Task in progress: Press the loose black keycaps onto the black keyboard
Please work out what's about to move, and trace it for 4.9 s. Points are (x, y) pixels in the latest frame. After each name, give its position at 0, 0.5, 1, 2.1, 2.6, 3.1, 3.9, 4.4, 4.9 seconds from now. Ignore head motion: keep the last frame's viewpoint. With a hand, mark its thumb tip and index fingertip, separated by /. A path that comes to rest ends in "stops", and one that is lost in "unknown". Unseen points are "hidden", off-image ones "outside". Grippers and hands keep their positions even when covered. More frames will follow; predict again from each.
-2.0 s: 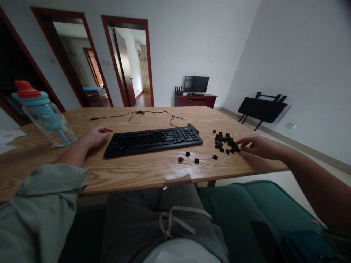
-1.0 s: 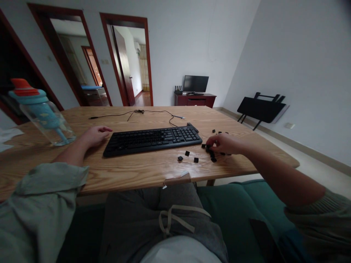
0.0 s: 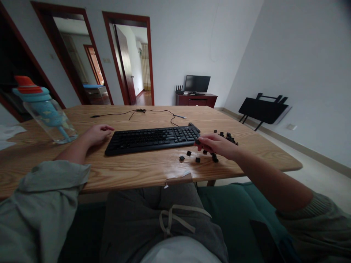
black keycap: (197, 142) (194, 153) stops
black keycap: hidden hidden hidden (198, 148) (196, 148) (194, 148) (188, 152) (176, 135) (163, 133)
right hand: (197, 138)/(199, 150) (194, 151)/(194, 154) (207, 146)/(204, 146) (202, 149)/(198, 149) (200, 147)/(196, 147) (195, 148)/(194, 150) (191, 152)/(187, 152) (176, 138)/(176, 137) (163, 134)/(163, 134)

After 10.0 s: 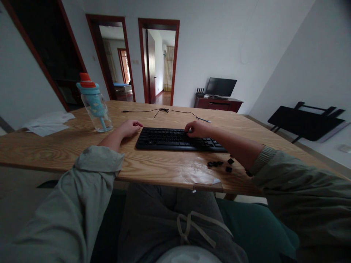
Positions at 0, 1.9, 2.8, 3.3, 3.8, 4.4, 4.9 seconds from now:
left hand: (140, 129)/(142, 128) (189, 146)/(191, 143) (211, 163)/(213, 159) (206, 151)/(210, 146) (203, 143)/(208, 136) (207, 129)/(207, 127) (203, 130)/(205, 128)
right hand: (190, 135)/(186, 133) (245, 236)/(232, 229) (245, 221)/(236, 209) (275, 154)/(269, 149) unknown

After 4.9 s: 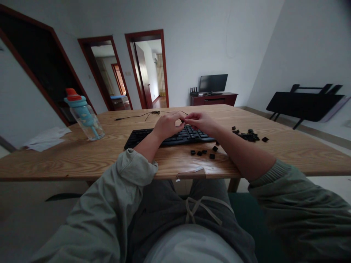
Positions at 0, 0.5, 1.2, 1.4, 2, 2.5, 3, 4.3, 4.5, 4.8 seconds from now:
black keycap: (183, 119) (177, 131) (174, 130) (174, 129) (181, 121) (182, 121) (182, 119) (175, 131) stops
left hand: (184, 124)/(185, 121) (177, 132)/(177, 131) (173, 132)/(176, 131) (173, 132)/(175, 130) (181, 122)/(178, 121) (182, 121)/(179, 120) (182, 121)/(180, 120) (174, 133)/(177, 132) stops
right hand: (183, 120)/(184, 122) (189, 120)/(188, 119) (190, 124)/(187, 118) (189, 126)/(185, 120) (182, 124)/(182, 123) (184, 124)/(181, 122) (182, 122)/(182, 121) (187, 127)/(185, 127) stops

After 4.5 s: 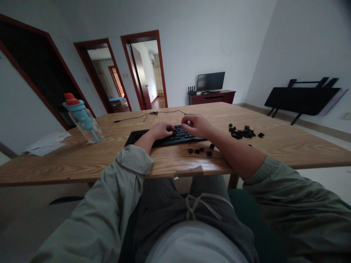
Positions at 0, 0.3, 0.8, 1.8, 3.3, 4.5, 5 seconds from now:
black keycap: hidden hidden hidden hidden (235, 134) (183, 124) (180, 125)
left hand: (172, 133)/(175, 131) (172, 132)/(175, 130) (171, 133)/(176, 133) (169, 133)/(175, 132) (168, 128)/(172, 126) (182, 128)/(181, 125) (179, 126)/(183, 124)
right hand: (184, 126)/(183, 127) (184, 126)/(183, 127) (183, 126)/(183, 127) (259, 110)/(255, 108) (237, 138)/(238, 138) (184, 127)/(182, 124) (183, 128)/(180, 125)

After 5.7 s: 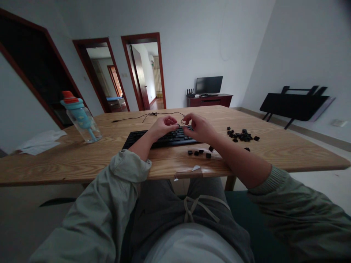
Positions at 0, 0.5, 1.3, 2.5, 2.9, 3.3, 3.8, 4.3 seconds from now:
black keycap: (178, 126) (174, 136) (174, 136) (174, 137) (174, 138) (173, 136) hidden hidden
left hand: (179, 129)/(177, 125) (173, 137)/(174, 137) (173, 138)/(175, 137) (165, 139)/(175, 137) (166, 139)/(175, 138) (166, 138)/(175, 137) (172, 137)/(174, 137) (172, 139)/(173, 138)
right hand: (186, 129)/(185, 123) (188, 128)/(187, 130) (188, 129)/(188, 131) (227, 98)/(224, 100) (230, 106)/(228, 109) (230, 106)/(228, 110) (227, 107)/(226, 113) (225, 109)/(225, 115)

